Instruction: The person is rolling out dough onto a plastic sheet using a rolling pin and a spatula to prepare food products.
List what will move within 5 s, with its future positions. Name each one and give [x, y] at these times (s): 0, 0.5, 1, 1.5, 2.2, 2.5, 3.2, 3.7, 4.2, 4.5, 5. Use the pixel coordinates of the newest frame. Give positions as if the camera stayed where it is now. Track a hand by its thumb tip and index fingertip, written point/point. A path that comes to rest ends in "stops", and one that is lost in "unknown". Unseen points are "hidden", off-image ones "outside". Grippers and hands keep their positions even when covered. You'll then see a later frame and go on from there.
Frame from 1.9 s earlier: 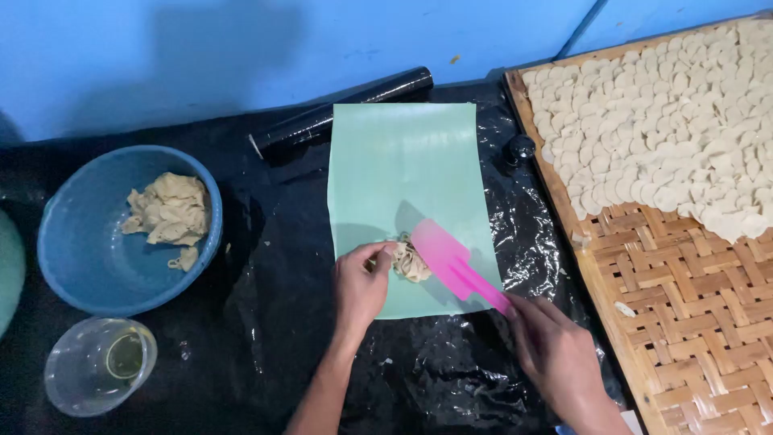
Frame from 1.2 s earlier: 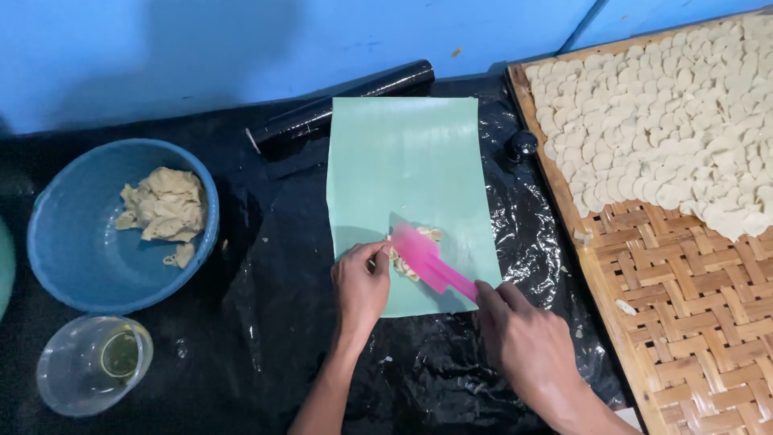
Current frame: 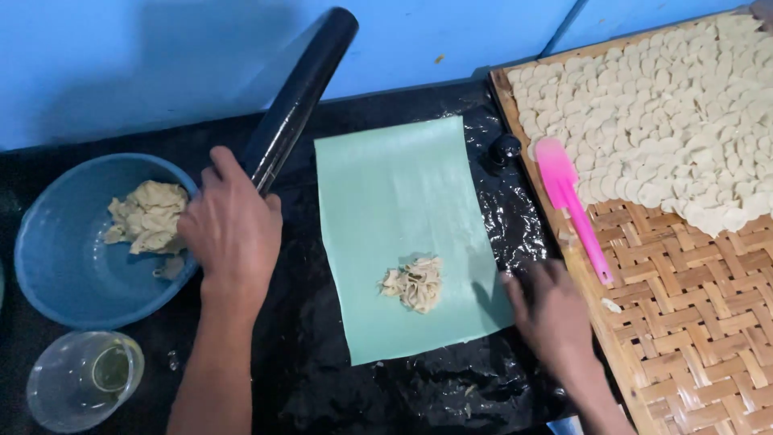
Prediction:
black rolling pin: [287, 115] [322, 214] [315, 231] [336, 242] [402, 272] [407, 269] [402, 246] [399, 264] [396, 232] [394, 211] [403, 246]
light green plastic sheet: [408, 236] [388, 232] stops
small portion of dough: [413, 284] [390, 282] [392, 275] [382, 272] [374, 258] [372, 214] [365, 194] [371, 241] [365, 182] [363, 199] [377, 250]
left hand: [269, 199]/[217, 153] [331, 294]/[310, 291] [324, 306]/[306, 306] [335, 314]/[309, 307] [377, 310]/[363, 272] [385, 298]/[350, 254] [369, 225]/[328, 189] [374, 295]/[362, 260] [368, 221]/[344, 189] [370, 174]/[333, 139] [385, 262]/[369, 233]
right hand: [508, 277]/[530, 258] [388, 297]/[429, 252] [416, 254]/[431, 243] [399, 258]/[413, 247] [430, 255]/[430, 218] [431, 254]/[428, 214] [419, 179]/[424, 145] [432, 262]/[430, 237] [412, 206]/[407, 171] [403, 160]/[400, 125] [411, 188]/[410, 157]

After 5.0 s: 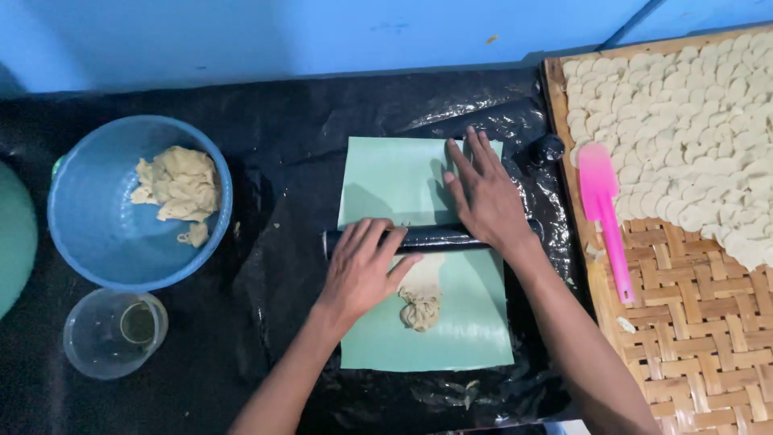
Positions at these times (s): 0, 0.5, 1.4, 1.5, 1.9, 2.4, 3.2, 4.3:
black rolling pin: [432, 238] [438, 247] [441, 271] [443, 283] [439, 234] [436, 202] [436, 212] [439, 255]
small portion of dough: [420, 283] [420, 286] [415, 284] [417, 279] [421, 275] [416, 269] [418, 269] [412, 268]
left hand: [411, 251]/[398, 219] [411, 270]/[399, 220] [415, 308]/[392, 260] [417, 321]/[395, 272] [416, 224]/[391, 181] [408, 143]/[379, 98] [401, 210]/[378, 166] [397, 301]/[385, 255]
right hand: [449, 176]/[451, 140] [464, 223]/[470, 196] [463, 278]/[481, 231] [468, 300]/[483, 256] [459, 199]/[465, 157] [464, 118]/[476, 81] [454, 181]/[466, 145] [458, 282]/[471, 237]

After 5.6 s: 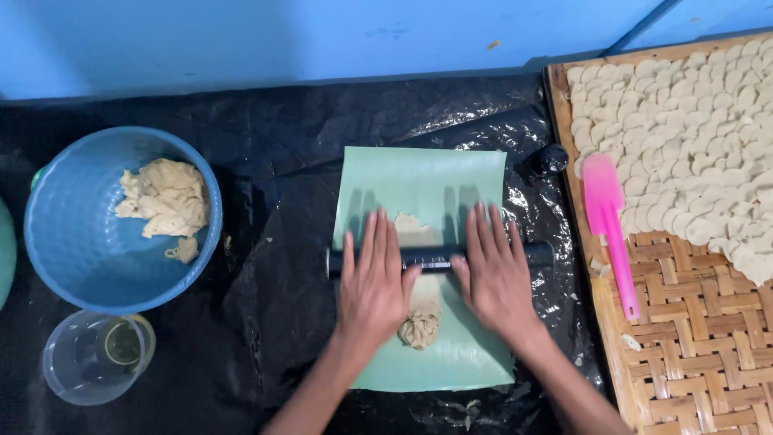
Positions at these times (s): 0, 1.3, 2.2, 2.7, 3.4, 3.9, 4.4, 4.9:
black rolling pin: [440, 260] [410, 235] [431, 266] [441, 293] [439, 261] [435, 281] [433, 296] [432, 232]
light green plastic sheet: [423, 266] [413, 253] [410, 205] stops
small portion of dough: [418, 282] [405, 251] [402, 236] [407, 257] [410, 213] [407, 209] [405, 214] [410, 216]
left hand: [419, 268]/[388, 223] [386, 261]/[372, 227] [387, 245]/[366, 202] [388, 311]/[380, 272] [384, 287]/[386, 247] [391, 325]/[384, 282] [384, 311]/[380, 274] [404, 198]/[376, 154]
right hand: [455, 256]/[475, 210] [447, 356]/[457, 332] [448, 235]/[475, 189] [453, 320]/[480, 260] [463, 239]/[476, 215] [456, 286]/[483, 237] [472, 315]/[482, 277] [455, 205]/[475, 153]

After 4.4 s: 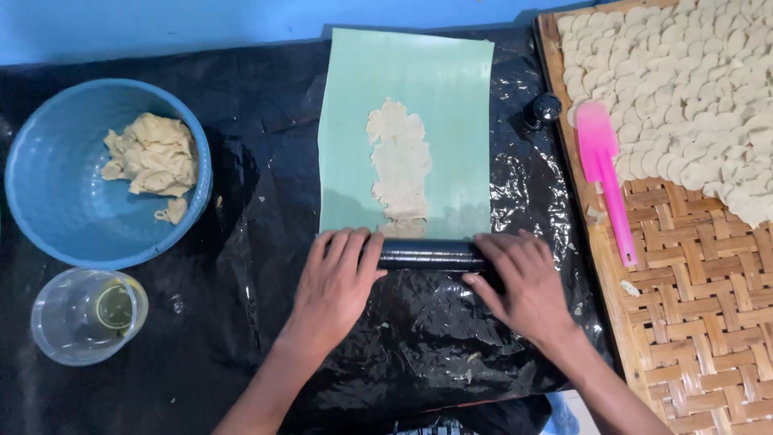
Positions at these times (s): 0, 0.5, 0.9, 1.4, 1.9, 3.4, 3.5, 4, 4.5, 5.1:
black rolling pin: [431, 254] [428, 192] [436, 241] [435, 250] [427, 218] [431, 232] [428, 217] [424, 203] [430, 238] [418, 196]
light green plastic sheet: [406, 147] [406, 147] [406, 147] [406, 147] [406, 147] [406, 147] [406, 147] [406, 147] [391, 192] [378, 150]
small portion of dough: [401, 173] [406, 177] [399, 201] [394, 211] [400, 213] [394, 215] [397, 216] [399, 222] [389, 214] [386, 174]
left hand: [383, 271]/[377, 233] [399, 158]/[369, 113] [398, 246]/[371, 198] [387, 270]/[379, 229] [391, 196]/[370, 151] [388, 252]/[369, 211] [391, 219]/[364, 181] [382, 181]/[354, 138] [354, 251]/[371, 218] [373, 152]/[344, 110]
right hand: [470, 273]/[479, 234] [450, 164]/[469, 111] [465, 234]/[482, 187] [454, 293]/[473, 221] [460, 187]/[465, 146] [458, 217]/[471, 176] [455, 180]/[464, 145] [449, 145]/[463, 113] [451, 303]/[447, 286] [466, 140]/[470, 129]

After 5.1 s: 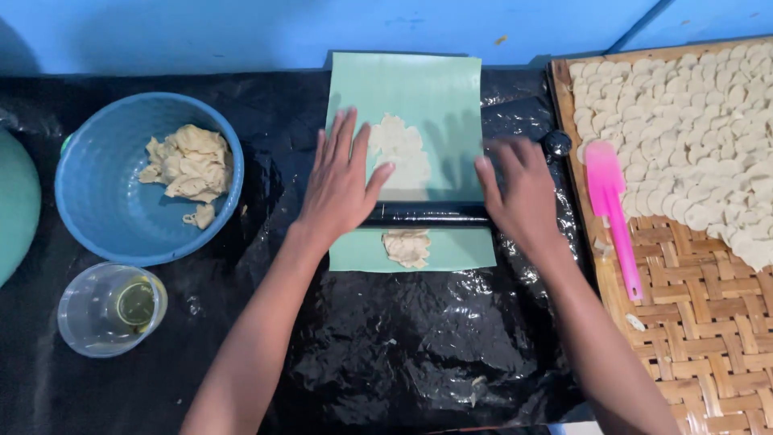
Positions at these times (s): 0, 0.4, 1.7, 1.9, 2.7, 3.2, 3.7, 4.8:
black rolling pin: [432, 214] [426, 237] [427, 269] [427, 274] [419, 222] [425, 254] [434, 258] [432, 296]
small portion of dough: [403, 191] [401, 192] [395, 209] [396, 207] [396, 204] [395, 209] [396, 208] [391, 230]
left hand: [393, 169]/[367, 129] [383, 209]/[355, 165] [364, 289]/[377, 252] [372, 295]/[377, 259] [375, 181]/[347, 140] [386, 254]/[357, 213] [387, 277]/[363, 228] [383, 315]/[361, 276]
right hand: [481, 163]/[486, 153] [465, 204]/[489, 161] [465, 260]/[475, 223] [461, 266]/[471, 220] [466, 152]/[484, 117] [466, 230]/[485, 189] [461, 245]/[477, 200] [472, 302]/[487, 262]

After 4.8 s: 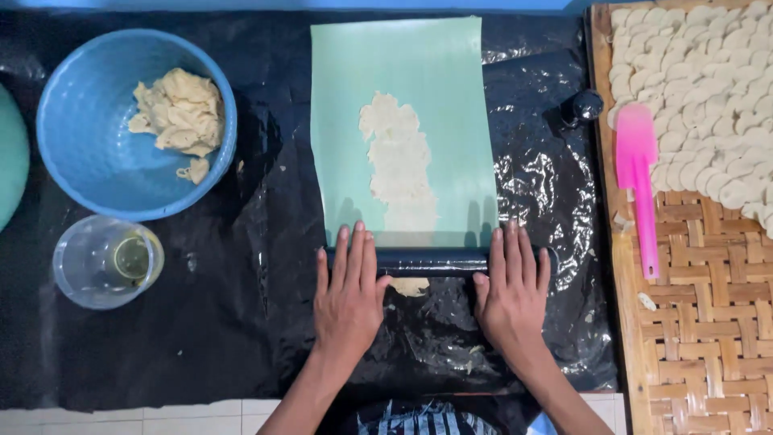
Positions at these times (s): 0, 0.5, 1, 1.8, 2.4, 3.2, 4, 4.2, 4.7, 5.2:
pink spatula: [640, 186] [640, 186] [640, 186] [640, 186] [648, 192] [476, 257] [460, 259] [457, 261] [472, 263] [471, 278]
black rolling pin: [440, 262] [438, 284] [442, 300] [442, 322] [429, 315] stops
light green plastic sheet: [405, 143] [405, 143] [405, 143] [397, 140] [395, 144] [391, 131] stops
small portion of dough: [402, 190] [400, 213] [399, 209] [380, 182] stops
left hand: [388, 278]/[367, 236] [358, 321]/[370, 282] [369, 322]/[378, 288] [361, 334]/[367, 318] [368, 289]/[345, 259] [364, 282]/[337, 245] [362, 280]/[335, 246] [363, 283]/[336, 247] [365, 290]/[338, 247] [362, 301]/[332, 257]
right hand: [481, 271]/[501, 231] [497, 321]/[498, 279] [489, 312]/[500, 288] [479, 268]/[488, 249] [642, 220]/[665, 229] [518, 273]/[483, 243] [505, 262]/[463, 241] [503, 272]/[461, 244] [513, 274]/[494, 254] [490, 276]/[487, 274]

